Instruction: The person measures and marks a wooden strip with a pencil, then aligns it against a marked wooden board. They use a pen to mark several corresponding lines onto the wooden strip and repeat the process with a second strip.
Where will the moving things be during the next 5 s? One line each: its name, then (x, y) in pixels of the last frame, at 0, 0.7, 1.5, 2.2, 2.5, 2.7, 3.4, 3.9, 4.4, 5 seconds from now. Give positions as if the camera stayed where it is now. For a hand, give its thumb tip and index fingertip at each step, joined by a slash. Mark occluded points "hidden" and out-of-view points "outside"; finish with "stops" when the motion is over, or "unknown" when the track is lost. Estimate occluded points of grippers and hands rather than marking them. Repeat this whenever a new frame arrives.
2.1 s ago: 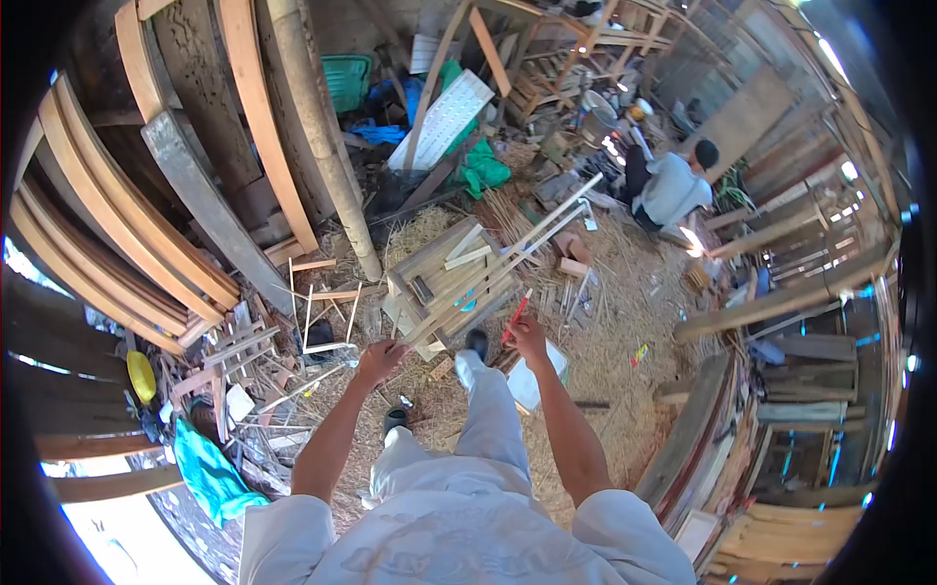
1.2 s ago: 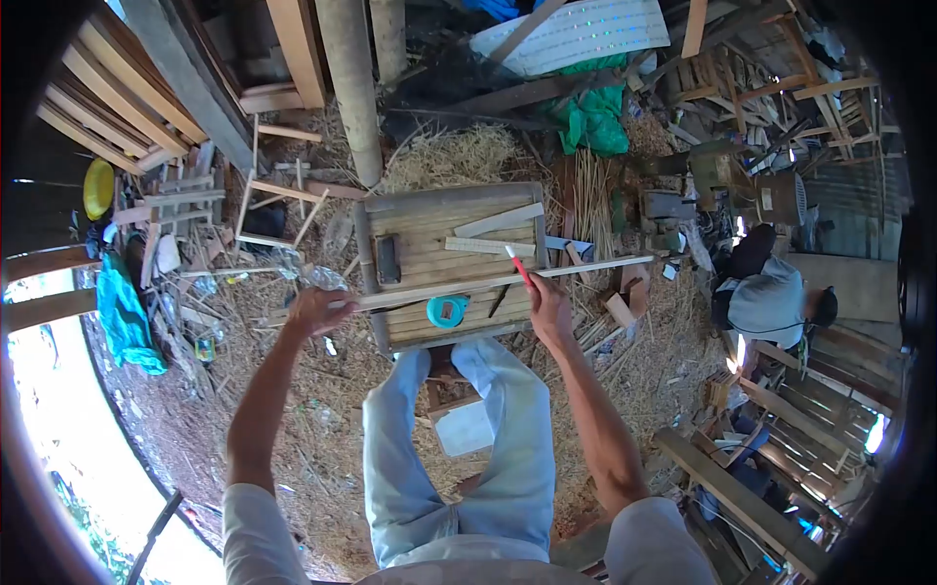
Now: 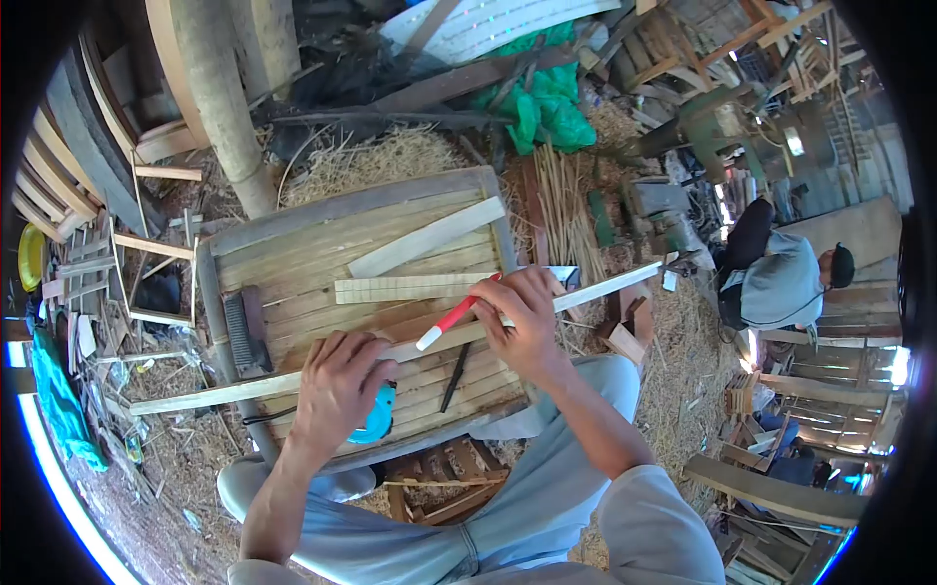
red pen with white cap: (455, 314) (511, 328) (456, 353) (440, 346) (467, 338) (485, 327) (501, 283) (504, 257) (406, 350) (559, 388)
long thin wooden strip: (425, 345) (406, 320) (382, 337) (377, 342) (377, 342) (377, 342) (377, 342) (377, 342) (354, 343) (373, 391)
long thin wooden strip: (425, 339) (364, 273) (348, 293) (334, 311) (333, 308) (326, 300) (326, 254) (311, 227) (298, 228) (298, 228)
left hand: (389, 364)/(383, 347) (353, 347)/(351, 328) (351, 381)/(340, 356) (321, 371)/(317, 354) (322, 376)/(316, 362) (320, 378)/(311, 360) (306, 319)/(317, 299) (310, 303)/(320, 268) (215, 337)/(217, 315) (312, 469)/(286, 447)
right hand: (475, 299)/(482, 279) (505, 330)/(500, 309) (455, 346)/(437, 334) (448, 346)/(429, 331) (459, 348)/(452, 329) (481, 328)/(474, 313) (507, 289)/(492, 271) (510, 255)/(498, 238) (415, 354)/(387, 341) (540, 380)/(525, 396)

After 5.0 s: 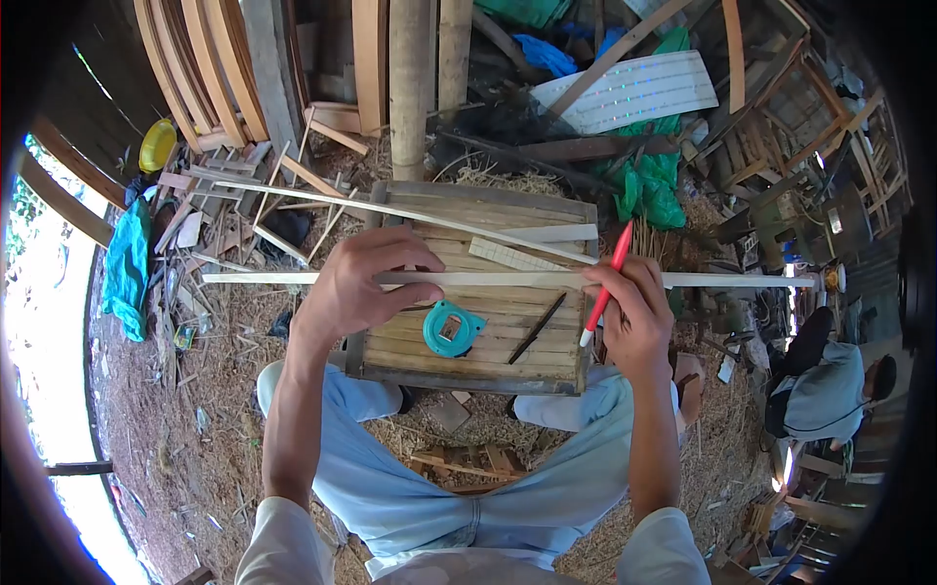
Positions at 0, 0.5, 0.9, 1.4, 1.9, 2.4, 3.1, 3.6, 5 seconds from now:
red pen with white cap: (608, 282) (665, 314) (644, 323) (613, 301) (579, 293) (581, 298) (549, 294) (662, 316) (717, 358)
long thin wooden strip: (490, 279) (506, 287) (484, 276) (480, 269) (467, 269) (458, 266) (502, 270) (502, 280) (502, 292)
left hand: (437, 295)/(435, 266) (433, 314)/(434, 278) (440, 300)/(433, 274) (444, 287)/(447, 263) (499, 295)/(506, 270) (489, 296)/(495, 271) (406, 283)/(409, 260) (361, 281)/(369, 265) (306, 279)/(310, 255)
right hand: (597, 288)/(589, 265) (643, 312)/(646, 285) (625, 310)/(625, 290) (595, 303)/(600, 276) (563, 294)/(565, 271) (569, 292)/(573, 269) (543, 303)/(541, 277) (646, 311)/(667, 297) (680, 338)/(717, 317)

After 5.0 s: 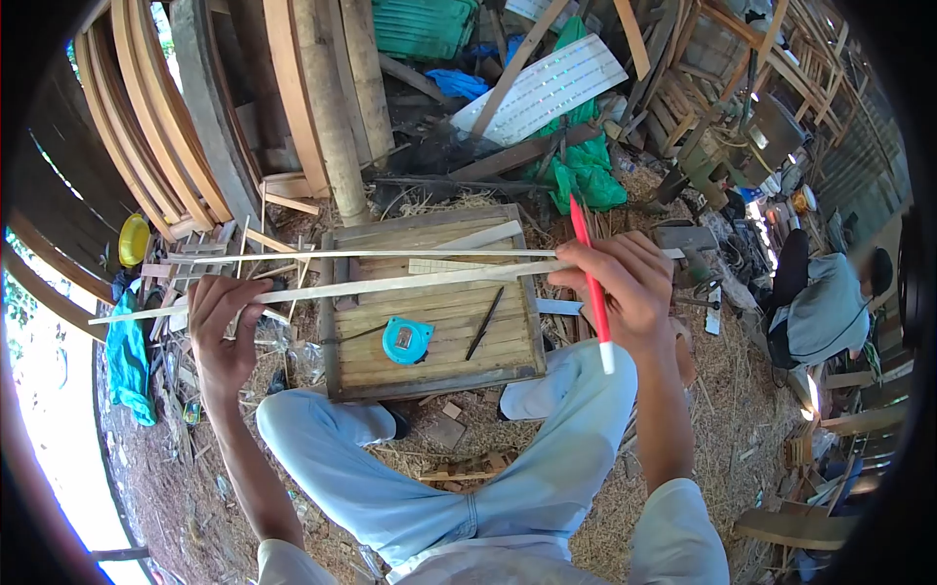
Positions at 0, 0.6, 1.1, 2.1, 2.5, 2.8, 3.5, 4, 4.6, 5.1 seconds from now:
red pen with white cap: (591, 281) (626, 254) (629, 255) (621, 243) (571, 256) (552, 276) (549, 296) (496, 298) (551, 268) (507, 304)
long thin wooden strip: (403, 282) (430, 272) (432, 271) (367, 270) (394, 267) (396, 282) (380, 299) (374, 294) (399, 276) (429, 306)
left hand: (261, 299)/(261, 281) (271, 308)/(269, 281) (274, 301)/(274, 276) (250, 300)/(239, 290) (288, 292)/(275, 278) (281, 302)/(265, 286) (274, 314)/(250, 295) (348, 306)/(338, 284) (258, 303)/(246, 287) (380, 321)/(372, 303)
right hand: (551, 275)/(568, 244) (589, 258)/(606, 229) (592, 261)/(609, 230) (602, 240)/(606, 221) (546, 254)/(554, 232) (519, 278)/(526, 250) (504, 293)/(507, 268) (487, 295)/(462, 284) (539, 268)/(529, 258) (503, 302)/(492, 292)

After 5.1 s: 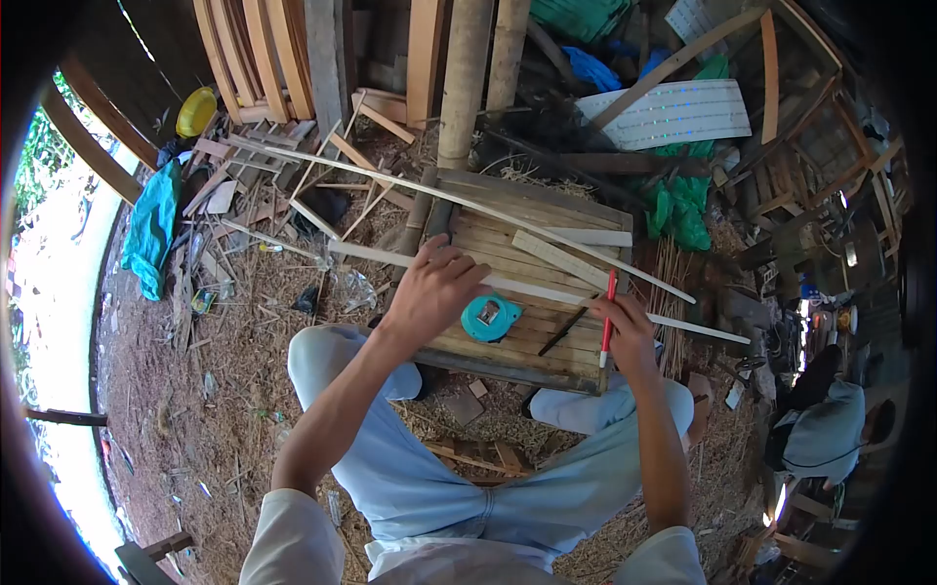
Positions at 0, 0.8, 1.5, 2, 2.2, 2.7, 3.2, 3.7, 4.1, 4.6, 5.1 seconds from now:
red pen with white cap: (608, 317) (547, 313) (546, 329) (544, 329) (543, 330) (542, 330) (541, 329) (549, 321) (595, 325) (556, 307) (586, 314)
long thin wooden strip: (534, 291) (518, 315) (528, 324) (530, 323) (528, 322) (527, 322) (529, 322) (530, 322) (538, 289) (543, 282) (556, 287)
left hand: (478, 289)/(478, 266) (478, 308)/(471, 292) stops
right hand: (602, 313)/(600, 300) (509, 303)/(513, 298) (505, 314)/(513, 315) (503, 315)/(512, 314) (503, 318)/(512, 316) (502, 316)/(511, 315) (503, 316)/(512, 315) (507, 311)/(512, 309) (567, 309)/(568, 284) (561, 288)/(553, 268) (583, 298)/(583, 280)

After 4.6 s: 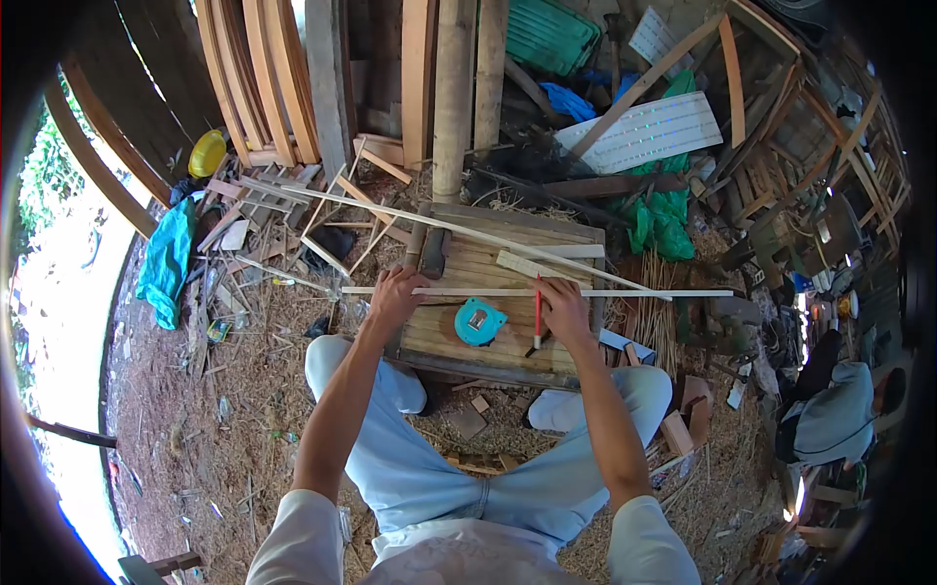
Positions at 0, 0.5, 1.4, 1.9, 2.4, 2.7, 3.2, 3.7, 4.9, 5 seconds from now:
red pen with white cap: (537, 313) (564, 317) (603, 300) (633, 307) (655, 273) (630, 279) (575, 315) stops
left hand: (426, 294)/(429, 279) (426, 295)/(434, 274) (420, 270)/(421, 263) (437, 235)/(436, 232) (518, 307)/(523, 286) (513, 291)/(517, 278) (500, 298)/(507, 280) (504, 301)/(513, 280) (494, 316)/(532, 309) (493, 315)/(528, 309)
right hand: (541, 297)/(532, 280) (560, 302)/(558, 287) (590, 291)/(574, 299) (607, 291)/(601, 287) (630, 251)/(626, 247) (605, 260)/(608, 249) (549, 307)/(562, 282) (555, 311)/(571, 285) (550, 315)/(564, 292) (550, 315)/(563, 293)

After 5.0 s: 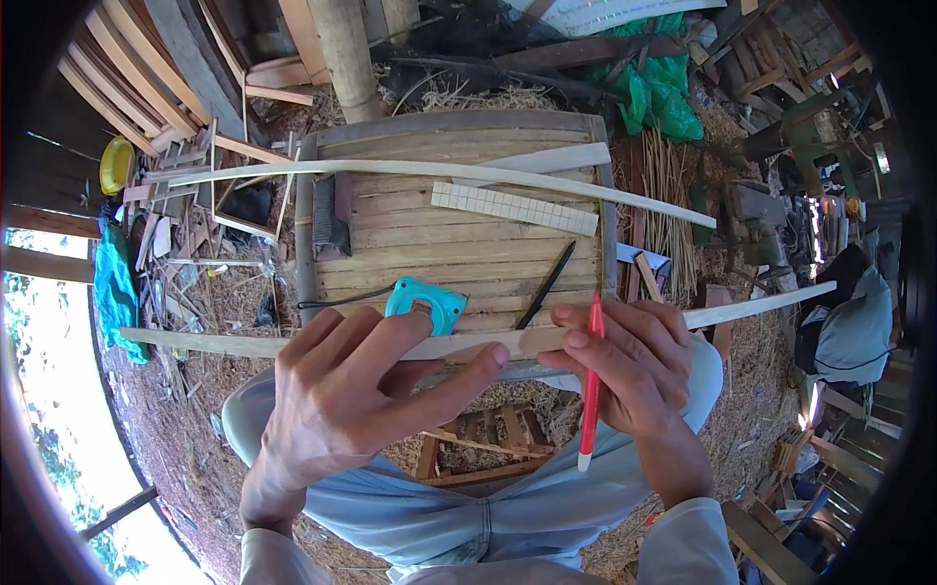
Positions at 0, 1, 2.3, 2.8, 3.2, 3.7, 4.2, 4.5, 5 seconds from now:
red pen with white cap: (591, 380) (590, 378) (514, 293) (568, 250) (545, 202) (495, 185) (478, 164) stops
long thin wooden strip: (486, 344) (481, 337) (454, 251) (449, 257) (458, 262) (470, 263) (467, 263) (490, 249) (506, 247)
black pen: (545, 287) (545, 287) (545, 287) (545, 287) (545, 287) (545, 287) (545, 287) (531, 303) (527, 280)
left hand: (423, 363)/(487, 362) (430, 350)/(447, 317) (411, 266)/(419, 245) (391, 266)/(400, 246) (395, 267)/(408, 250) (384, 272)/(392, 251) (251, 261)/(261, 232) (282, 288)/(277, 264) (299, 285)/(297, 260)
right hand: (537, 351)/(563, 323) (541, 344)/(575, 320) (509, 260)/(498, 246) (511, 240)/(511, 219) (523, 224)/(541, 214) (532, 200)/(532, 179) (533, 219)/(513, 211) (560, 293)/(541, 283) (533, 297)/(537, 282)

